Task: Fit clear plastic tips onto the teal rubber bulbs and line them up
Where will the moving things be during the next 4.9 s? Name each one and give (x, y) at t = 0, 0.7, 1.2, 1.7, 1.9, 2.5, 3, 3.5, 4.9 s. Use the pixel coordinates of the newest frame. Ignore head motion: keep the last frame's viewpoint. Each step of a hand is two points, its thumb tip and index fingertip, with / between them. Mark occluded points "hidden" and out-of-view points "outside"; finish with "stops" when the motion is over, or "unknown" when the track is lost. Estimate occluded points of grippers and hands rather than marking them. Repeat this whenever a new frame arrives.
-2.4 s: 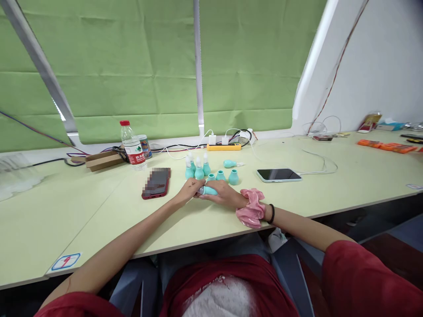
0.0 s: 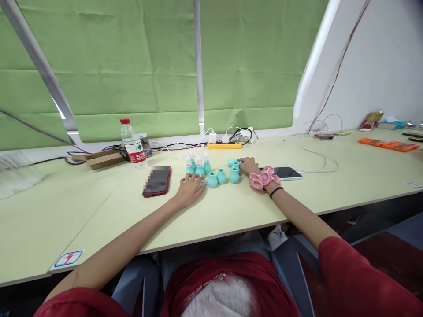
teal rubber bulb: (231, 163) (227, 162) (222, 170) (220, 171) (220, 170) (216, 178) (214, 182) stops
left hand: (205, 186)/(205, 178) (204, 178)/(205, 169) (201, 176)/(200, 169) (201, 179)/(205, 174) (205, 178)/(204, 171) (203, 175)/(205, 176) stops

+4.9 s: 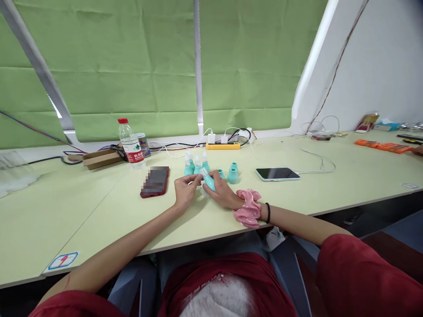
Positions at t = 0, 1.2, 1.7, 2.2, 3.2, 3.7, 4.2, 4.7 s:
left hand: (202, 176)/(202, 176) (202, 177)/(202, 180) (203, 175)/(206, 176) (202, 176)/(203, 176) (201, 177)/(202, 180) (201, 175)/(199, 175) (199, 177)/(189, 177) (190, 177)/(192, 174)
right hand: (205, 185)/(207, 176) (207, 184)/(209, 177) (208, 182)/(210, 174) (207, 184)/(208, 174) (208, 185)/(209, 176) (208, 183)/(209, 174) (207, 183)/(207, 174) (211, 177)/(211, 170)

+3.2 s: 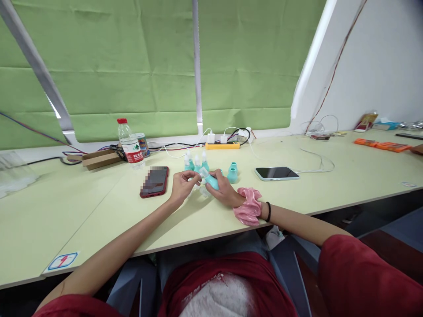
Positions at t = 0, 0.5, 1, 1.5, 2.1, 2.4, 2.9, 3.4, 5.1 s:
clear plastic tip: (204, 173) (204, 171) (203, 173) (207, 168) (201, 179) (200, 184) (192, 175) hidden hidden
left hand: (200, 177)/(201, 179) (201, 175)/(199, 175) (199, 177)/(189, 177) (190, 177)/(192, 174) (190, 176)/(197, 175) (203, 177)/(201, 188) (197, 169)/(189, 184) (198, 179)/(194, 184) (199, 183)/(202, 176)
right hand: (207, 185)/(208, 176) (208, 182)/(208, 173) (206, 183)/(206, 174) (210, 177)/(210, 169) (207, 185)/(205, 176) (202, 191)/(203, 181) (204, 190)/(205, 187) (209, 182)/(210, 178) unknown

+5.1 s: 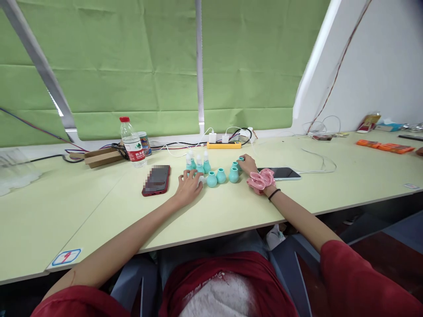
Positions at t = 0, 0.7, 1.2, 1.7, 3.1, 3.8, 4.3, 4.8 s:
teal rubber bulb: (189, 168) (191, 170) (194, 162) (210, 180) (214, 179) stops
clear plastic tip: (188, 159) (188, 155) (187, 151) (198, 170) (202, 175) stops
left hand: (201, 182)/(203, 175) (196, 167)/(191, 156) (191, 152)/(191, 149) (197, 168)/(199, 165) (203, 177)/(206, 176) (203, 178)/(203, 176) (202, 177)/(204, 176) (202, 178)/(203, 180)

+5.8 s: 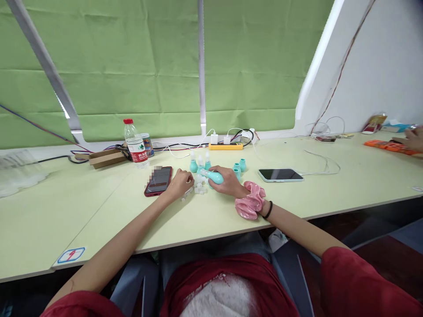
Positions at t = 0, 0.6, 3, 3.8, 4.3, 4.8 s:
teal rubber bulb: (216, 178) (212, 183) hidden (223, 164) stops
teal rubber bulb: (208, 166) (208, 166) hidden (208, 190) stops
clear plastic tip: (204, 173) (200, 182) hidden hidden hidden hidden
clear plastic tip: (208, 157) (208, 157) hidden (205, 174) stops
left hand: (194, 180)/(193, 183) (202, 176)/(197, 187) (204, 184)/(205, 183) (207, 180)/(205, 176) (200, 173)/(201, 174) (203, 176)/(203, 180)
right hand: (211, 180)/(209, 171) (206, 187)/(204, 178) unknown

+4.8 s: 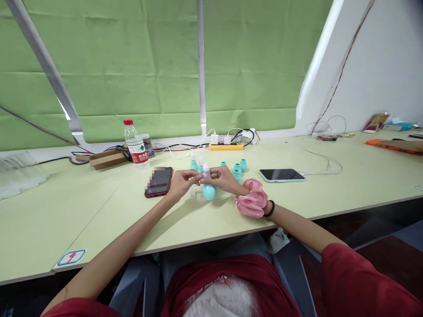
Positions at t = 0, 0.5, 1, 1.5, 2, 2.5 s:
teal rubber bulb: (209, 192) (208, 191) (210, 192) (217, 185) (214, 180) (209, 186)
clear plastic tip: (206, 172) (207, 171) (207, 171) (203, 167) (203, 162) (199, 184)
left hand: (203, 177)/(204, 181) (203, 177)/(206, 175) (204, 177)/(205, 179) (198, 173)/(199, 176) (197, 184)/(200, 185) (200, 172)/(192, 187)
right hand: (204, 183)/(200, 178) (203, 182)/(201, 176) (203, 183)/(201, 178) (208, 171)/(204, 176) (208, 166)/(200, 167) (201, 192)/(202, 192)

